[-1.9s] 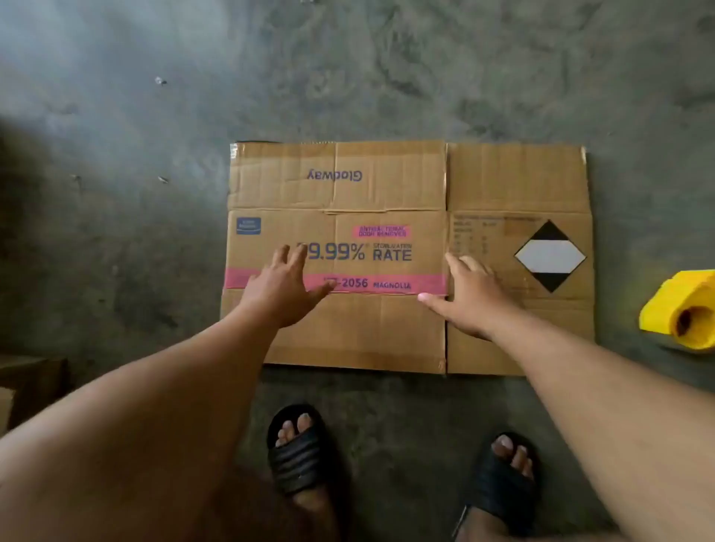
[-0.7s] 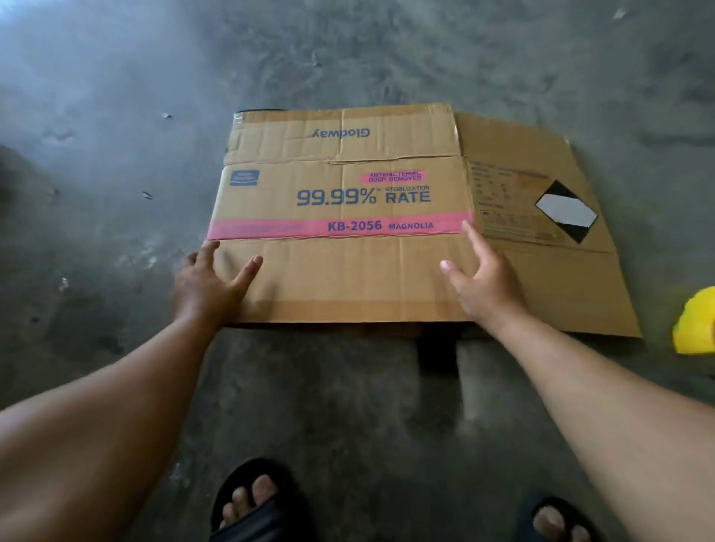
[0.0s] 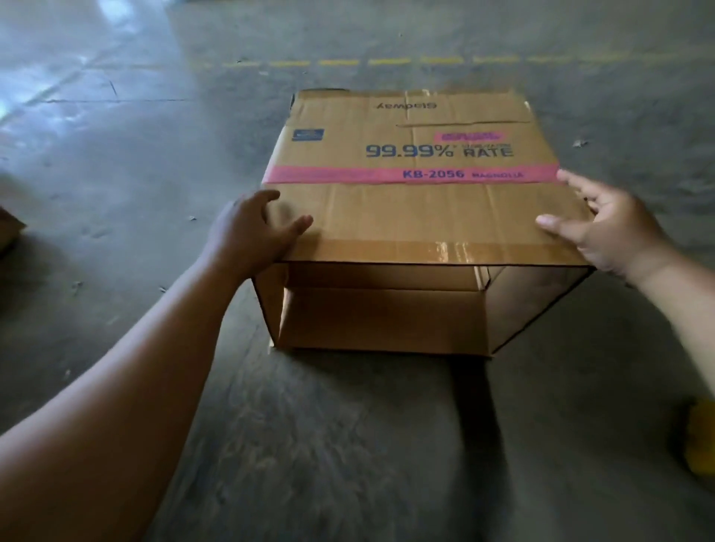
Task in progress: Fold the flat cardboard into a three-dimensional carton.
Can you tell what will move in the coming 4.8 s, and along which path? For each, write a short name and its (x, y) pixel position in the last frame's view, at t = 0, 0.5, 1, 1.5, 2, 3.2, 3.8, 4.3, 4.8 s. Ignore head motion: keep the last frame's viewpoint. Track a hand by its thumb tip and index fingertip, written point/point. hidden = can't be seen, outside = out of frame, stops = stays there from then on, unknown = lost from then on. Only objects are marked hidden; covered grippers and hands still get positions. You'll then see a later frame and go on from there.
brown cardboard carton: (411, 224) (394, 224) (390, 227) (385, 224) (397, 107) (449, 218) (425, 214) (439, 227) (445, 224)
left hand: (310, 218)/(278, 195) (290, 227)/(260, 204) (258, 294)/(251, 275) (256, 313)/(260, 303) (225, 105)/(220, 79) (249, 58)/(262, 96) (340, 176)/(318, 144) (349, 215)/(332, 167) (331, 162)/(313, 161)
right hand: (528, 220)/(548, 173) (505, 225)/(519, 197) (506, 297)/(524, 278) (493, 307)/(499, 300) (569, 83)/(572, 104) (524, 67)/(547, 22) (400, 89)/(419, 40) (402, 107)/(429, 52) outside/(654, 11)

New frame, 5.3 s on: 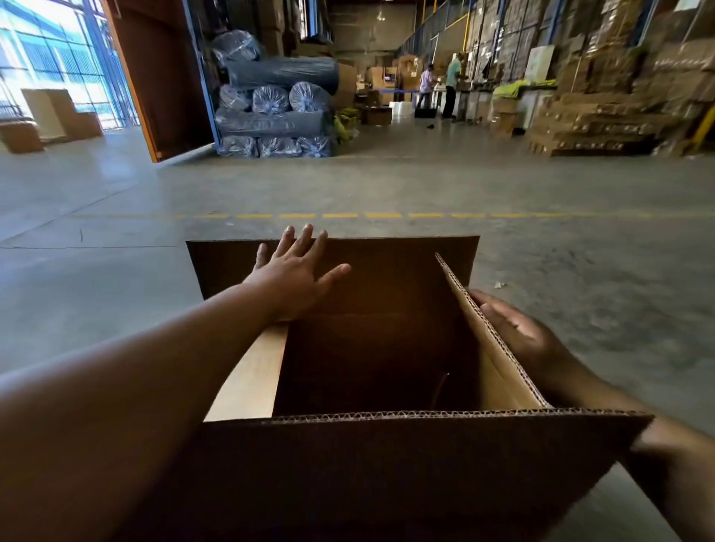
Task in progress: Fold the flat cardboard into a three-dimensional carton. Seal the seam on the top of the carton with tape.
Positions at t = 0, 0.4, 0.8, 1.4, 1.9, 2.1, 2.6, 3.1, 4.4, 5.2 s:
brown cardboard carton: (369, 408) (362, 412) (367, 426) (366, 431) (330, 480) (339, 472) (356, 459) (359, 465) (364, 456) (386, 440)
left hand: (347, 268)/(325, 230) (342, 272)/(328, 231) (349, 280)/(334, 236) (347, 284)/(328, 238) (293, 372)/(318, 290) (290, 397)/(304, 315) (303, 415)/(292, 358) (290, 397)/(260, 326) (424, 398)/(402, 349) (537, 413)/(501, 354)
right hand: (479, 307)/(460, 293) (431, 386)/(425, 343) (437, 391)/(432, 346) (443, 309)/(440, 268) (390, 431)/(355, 318) (370, 415)/(360, 324) (355, 415)/(373, 360) (337, 266)/(354, 232) (473, 393)/(489, 353) outside

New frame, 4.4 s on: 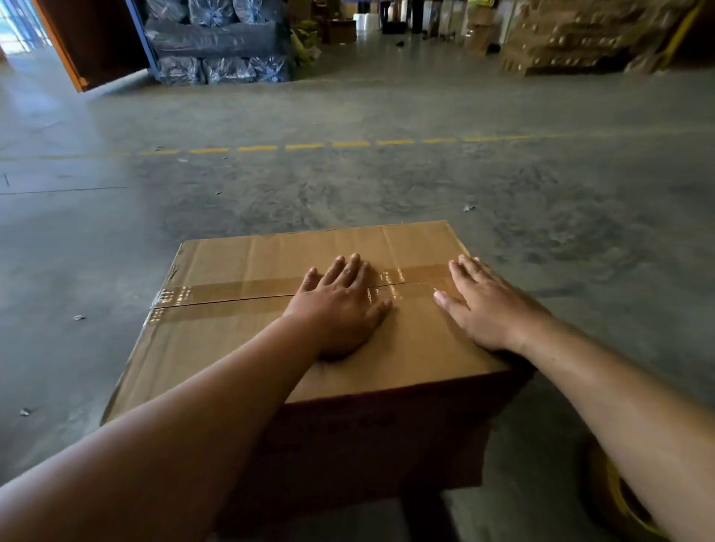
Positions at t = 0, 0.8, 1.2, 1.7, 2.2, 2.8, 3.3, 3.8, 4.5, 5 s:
brown cardboard carton: (335, 358) (347, 340) (332, 344) (277, 360) (310, 355) stops
yellow tape dispenser: (626, 492) (620, 458) (624, 443) (532, 236) outside outside outside (14, 317) outside outside
left hand: (388, 299)/(366, 259) (492, 303)/(462, 256) (487, 304)/(459, 258) (411, 299)/(396, 256) (185, 247)/(221, 276) (176, 268)/(190, 280) (179, 266)/(201, 275) (180, 268)/(198, 280) (88, 263)/(84, 273) (75, 292)/(74, 310)
right hand: (435, 291)/(451, 257) (588, 471)/(624, 469) (600, 464)/(630, 427) (571, 201)/(544, 192) (267, 158)/(266, 173) (195, 203)/(201, 215) (210, 270)/(205, 227) (225, 278)/(208, 223) (215, 259)/(206, 216) (181, 268)/(177, 232)

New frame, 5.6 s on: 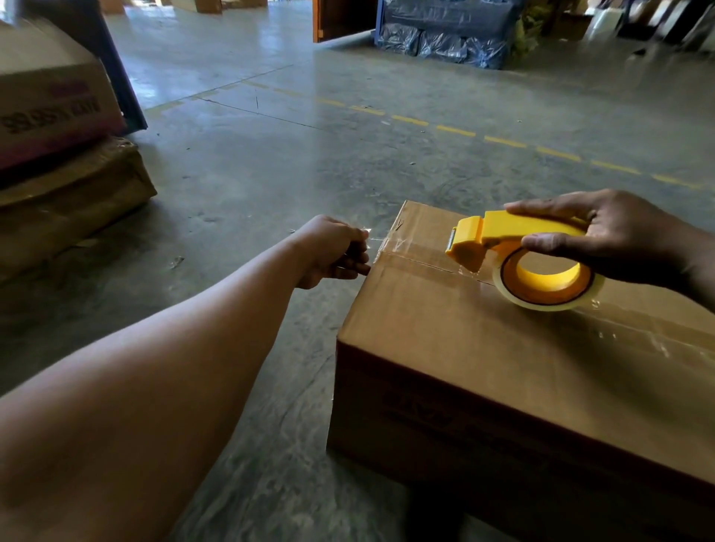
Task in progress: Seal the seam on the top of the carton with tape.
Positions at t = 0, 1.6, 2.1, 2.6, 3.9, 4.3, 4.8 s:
brown cardboard carton: (536, 369) (573, 399) hidden hidden (526, 384) (561, 397) (514, 374)
yellow tape dispenser: (531, 255) (571, 269) hidden hidden outside outside outside
left hand: (367, 234)/(366, 249) (487, 312)/(448, 230) unknown
right hand: (523, 236)/(505, 205) (572, 264)/(543, 215) unknown

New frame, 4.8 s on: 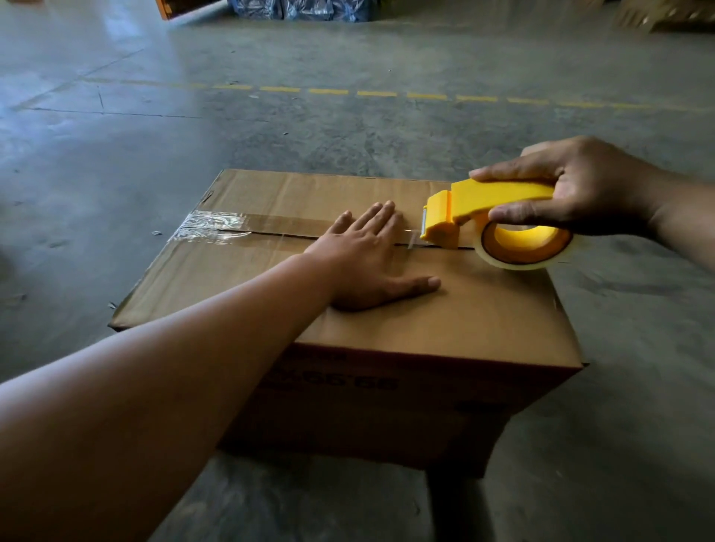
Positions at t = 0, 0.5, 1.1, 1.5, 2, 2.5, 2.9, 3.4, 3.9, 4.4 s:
brown cardboard carton: (357, 307) (321, 311) (324, 304) (324, 313) (332, 310) (332, 308) (323, 307) (316, 306) (314, 308) (309, 308)
yellow tape dispenser: (503, 219) (461, 226) (465, 236) (458, 267) (483, 285) (530, 298) (557, 300) (568, 302) (546, 301) (542, 300)
left hand: (436, 278)/(402, 208) (380, 295)/(362, 216) (392, 295)/(369, 215) (391, 316)/(370, 234) (400, 325)/(378, 242) (398, 328)/(376, 247) (399, 329)/(376, 249) (397, 330)/(376, 250) (396, 331)/(375, 252) (503, 330)/(486, 252)
right hand: (493, 221)/(470, 173) (461, 225)/(429, 182) (462, 238)/(441, 195) (466, 282)/(442, 230) (494, 313)/(476, 259) (547, 331)/(526, 268) (573, 331)/(557, 270) (581, 330)/(564, 275) (555, 324)/(536, 275) (549, 321)/(529, 275)

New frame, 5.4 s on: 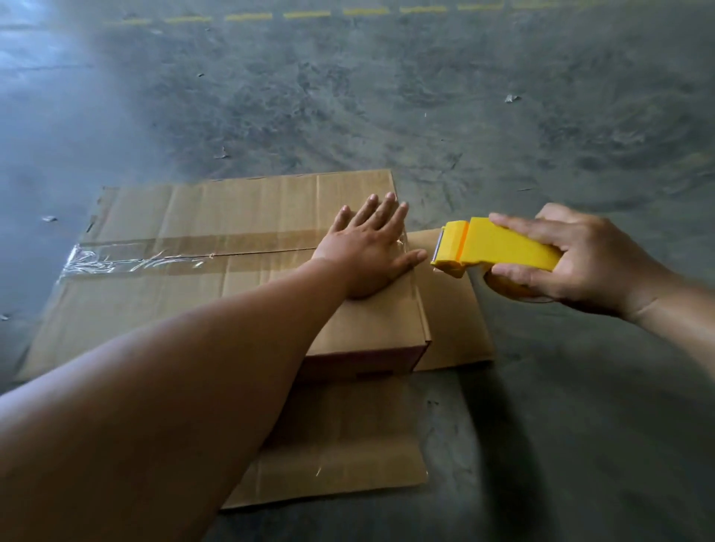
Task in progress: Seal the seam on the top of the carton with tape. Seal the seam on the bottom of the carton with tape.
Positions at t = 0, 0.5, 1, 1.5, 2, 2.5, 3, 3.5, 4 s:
brown cardboard carton: (246, 307) (232, 318) (227, 324) (241, 330) stops
yellow tape dispenser: (497, 251) (415, 253) (404, 205) (327, 228) (322, 259) (317, 259) (317, 258) (321, 269) (336, 281)
left hand: (421, 248)/(401, 199) (382, 283)/(352, 223) (334, 301)/(318, 239) (256, 213)/(298, 262) (280, 248)/(294, 255) (269, 256)/(280, 259) (277, 246)/(293, 254) (300, 218)/(306, 228) (321, 220)/(321, 223)
right hand: (504, 270)/(492, 212) (406, 260)/(411, 209) (400, 197)/(416, 156) (325, 222)/(336, 173) (314, 263)/(329, 207) (303, 268)/(324, 209) (301, 264)/(333, 206) (297, 275)/(354, 219) (310, 278)/(372, 229)

